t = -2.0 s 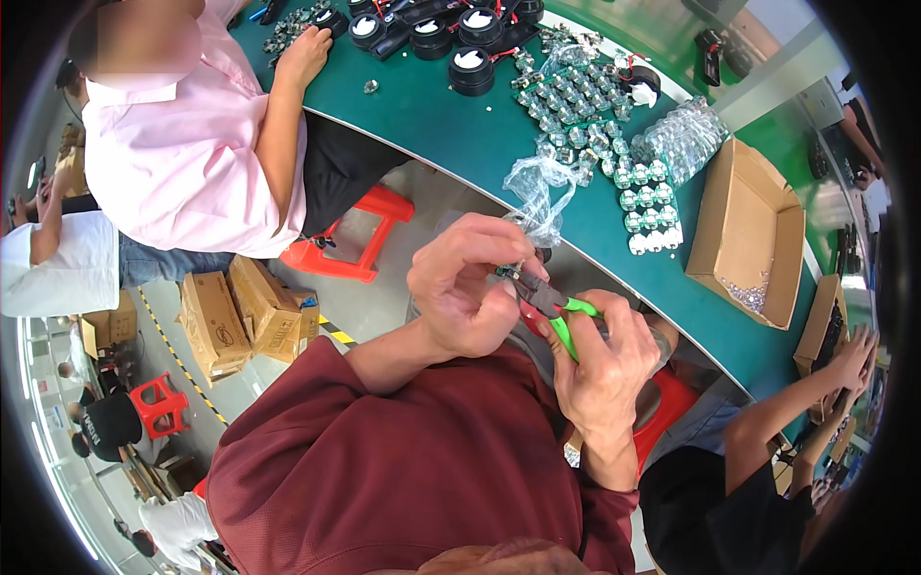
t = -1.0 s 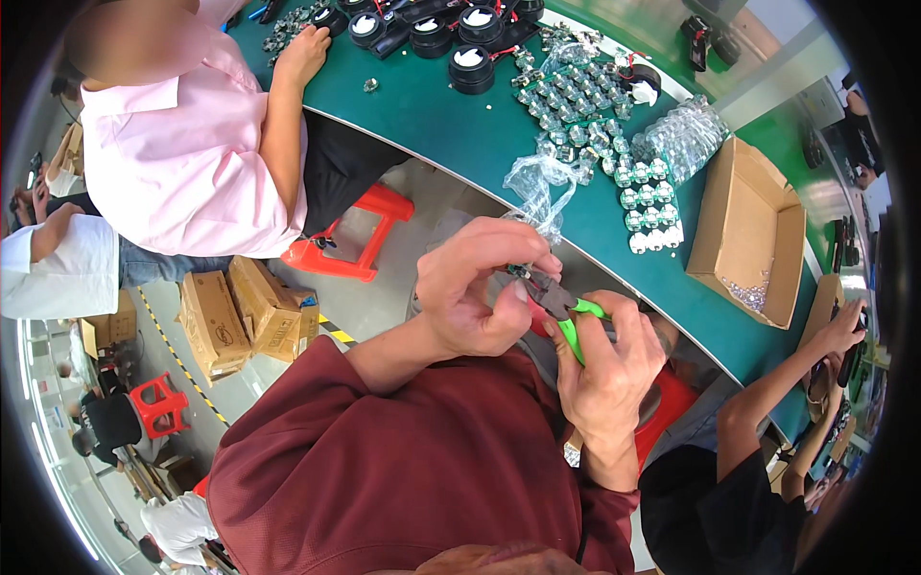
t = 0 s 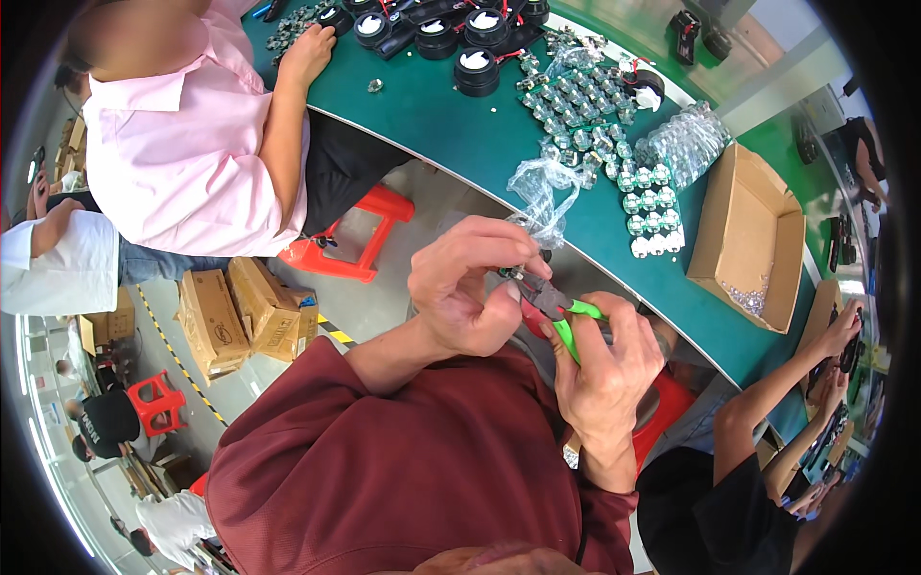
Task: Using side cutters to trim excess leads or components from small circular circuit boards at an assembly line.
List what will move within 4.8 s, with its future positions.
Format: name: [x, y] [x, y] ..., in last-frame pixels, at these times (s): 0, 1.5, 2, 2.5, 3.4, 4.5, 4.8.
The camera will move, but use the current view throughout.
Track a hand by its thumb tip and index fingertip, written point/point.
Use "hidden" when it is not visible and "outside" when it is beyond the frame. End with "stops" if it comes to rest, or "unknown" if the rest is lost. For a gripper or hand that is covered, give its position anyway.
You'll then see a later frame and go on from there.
small round circuit board: [509, 273] [503, 277] [500, 278] [500, 275] [520, 270] [528, 282] [518, 280]
left hand: [505, 283]/[526, 252] [492, 283]/[523, 258] [486, 283]/[519, 260] [492, 281]/[518, 262] [515, 291]/[510, 242] [515, 294]/[533, 275] [506, 296]/[525, 272]
right hand: [552, 333]/[572, 323] [548, 333]/[569, 323] [546, 332]/[567, 322] [546, 331]/[567, 321] [582, 330]/[594, 305] [582, 338]/[597, 320] [567, 342]/[588, 323]

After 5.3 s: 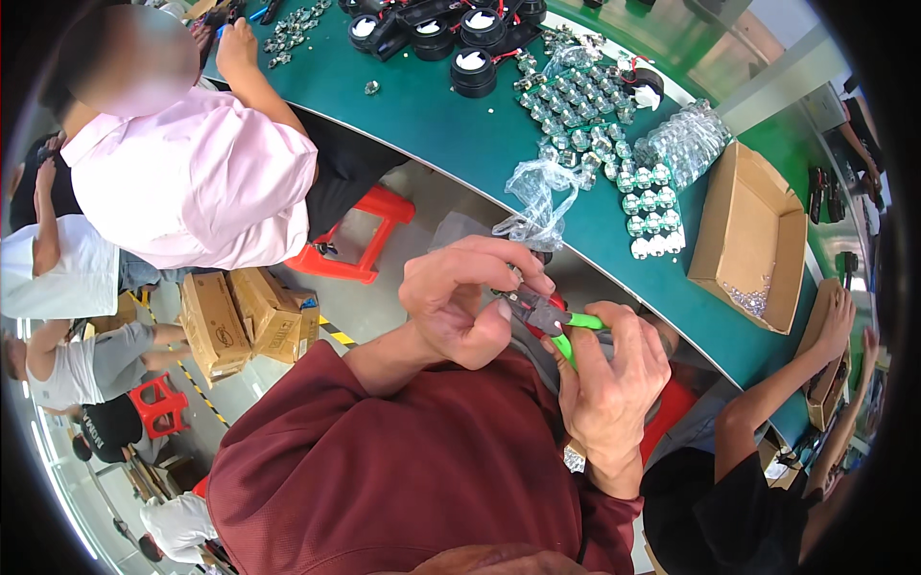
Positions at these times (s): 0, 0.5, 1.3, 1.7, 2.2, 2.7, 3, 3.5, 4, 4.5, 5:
green-handled side cutters: [555, 322] [559, 324] [695, 309] [691, 306] [685, 299] [684, 289] [678, 269] [660, 217] [656, 160] [672, 120] [663, 31]
small round circuit board: [508, 286] [502, 288] [488, 247] [485, 242] [481, 237] [372, 97] [380, 86] [381, 82] [378, 84] stops
right hand: [559, 345]/[581, 332] [569, 348]/[597, 335] [649, 308]/[666, 303] [647, 307]/[663, 301] [647, 301]/[658, 298] [652, 287]/[661, 292] [646, 276]/[659, 268] [629, 237]/[639, 223] [630, 193]/[646, 166] [652, 152]/[643, 110] [657, 62]/[667, 49]

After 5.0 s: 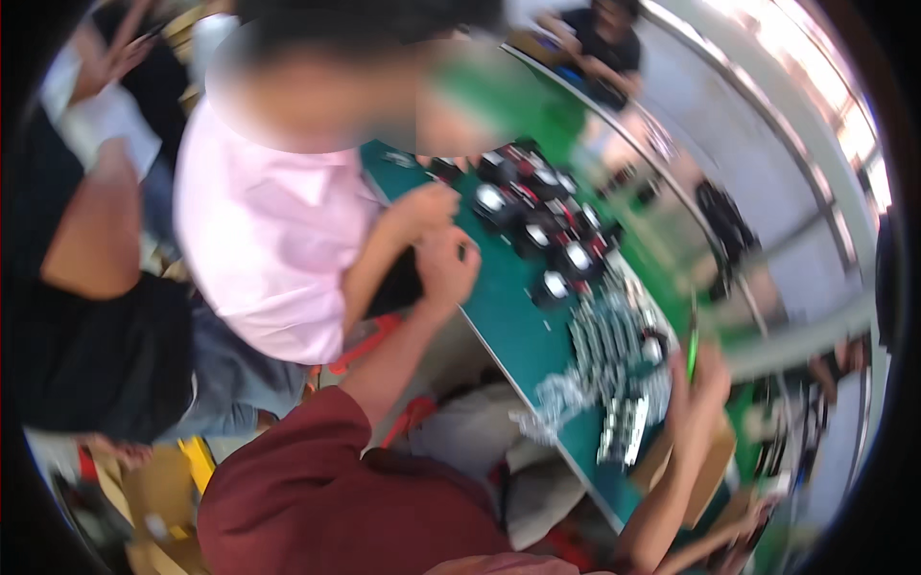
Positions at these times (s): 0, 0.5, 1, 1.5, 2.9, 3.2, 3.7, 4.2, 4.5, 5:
green-handled side cutters: [694, 342] [666, 432] [310, 467] [343, 536] [586, 477] [575, 470] [578, 474] [610, 508] [645, 492] [651, 503]
small round circuit board: [478, 248] [475, 247] [515, 324] hidden hidden hidden hidden hidden hidden hidden
small round circuit board: hidden hidden hidden hidden [589, 330] [582, 312] [581, 329] [565, 336] [557, 340] [554, 335]
open cardboard box of small silver parts: [694, 467] [694, 467] [694, 467] [694, 467] [694, 467] [694, 467] [694, 467] [694, 467] [729, 507] [728, 518]
left hand: [477, 247]/[470, 245] [477, 251]/[472, 244] [523, 323]/[523, 315] [577, 377]/[581, 343] [590, 339]/[594, 318] [584, 325]/[588, 303] [579, 332]/[586, 319] [562, 342]/[571, 328] [555, 345]/[563, 332] [552, 341]/[559, 328]
right hand: [679, 361]/[689, 352] [640, 431]/[648, 418] [319, 488]/[314, 474] [357, 557]/[357, 545] [570, 476]/[573, 470] [563, 471]/[569, 465] [565, 476]/[570, 469] [604, 501]/[612, 499] [631, 497]/[645, 496] [636, 508]/[650, 510]

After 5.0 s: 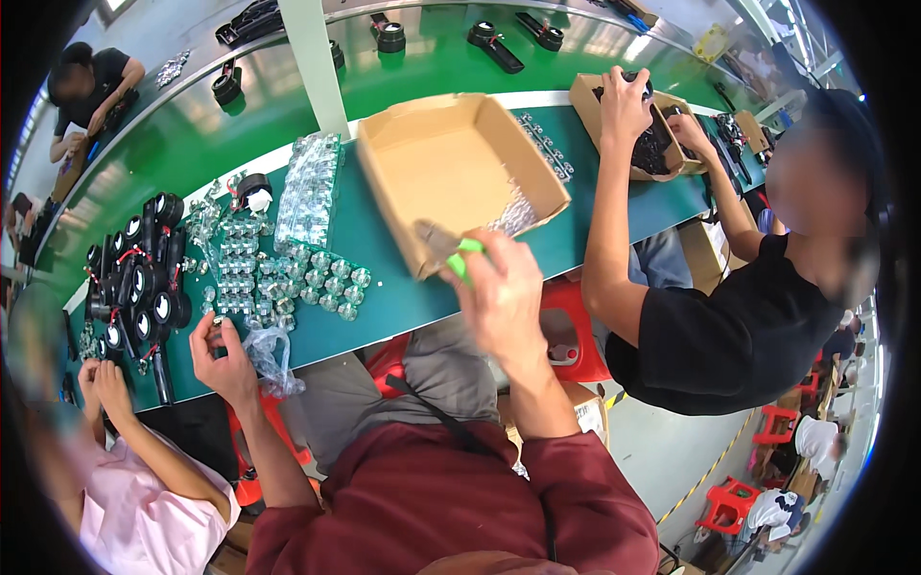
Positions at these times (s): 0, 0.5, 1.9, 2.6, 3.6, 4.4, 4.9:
green-handled side cutters: [452, 252] [437, 255] [394, 366] [382, 379] stops
small round circuit board: [217, 319] [218, 321] [309, 363] [305, 389] [340, 404] stops
left hand: [223, 322]/[212, 312] [223, 322]/[212, 314] [304, 378]/[298, 341] [292, 403]/[297, 367] [336, 418]/[325, 399] [325, 420]/[318, 394] [329, 416]/[333, 398]
right hand: [450, 274]/[462, 257] [438, 276]/[450, 258] [384, 383]/[387, 368] [356, 396]/[348, 380] [352, 402]/[349, 390] [348, 404]/[347, 395] [352, 403]/[350, 388]

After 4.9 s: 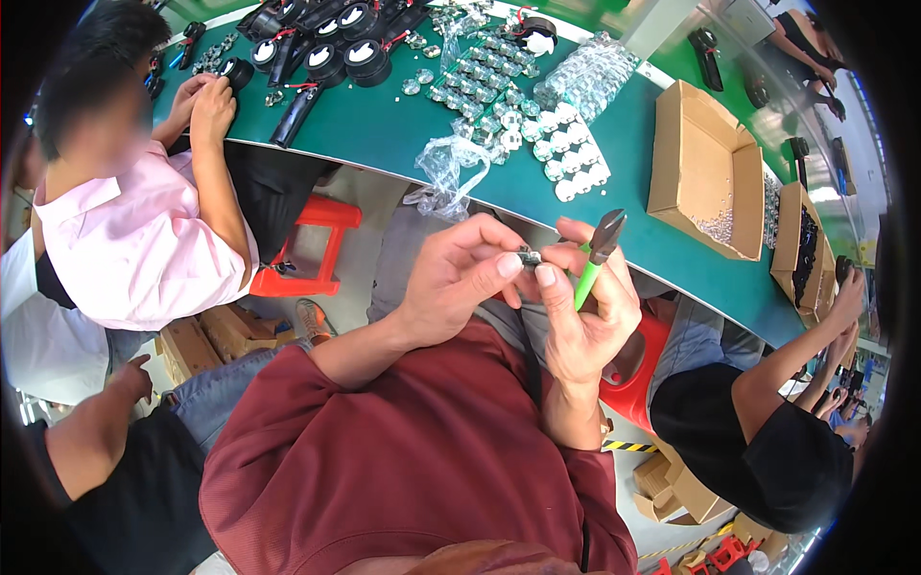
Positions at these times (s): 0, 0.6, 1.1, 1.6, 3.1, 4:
green-handled side cutters: [594, 263] [596, 242] [590, 240] [600, 245] [545, 276] [541, 280]
small round circuit board: [528, 257] [536, 260] [534, 268] [533, 266] [494, 230] [492, 232]
left hand: [511, 262]/[521, 249] [504, 252]/[518, 253] [522, 277]/[540, 248] [522, 279]/[532, 253] [483, 263]/[476, 223] [484, 259]/[477, 223]
right hand: [540, 267]/[551, 252] [555, 266]/[549, 255] [558, 266]/[543, 255] [538, 273]/[547, 252] [558, 298]/[556, 266] [544, 310]/[551, 286]

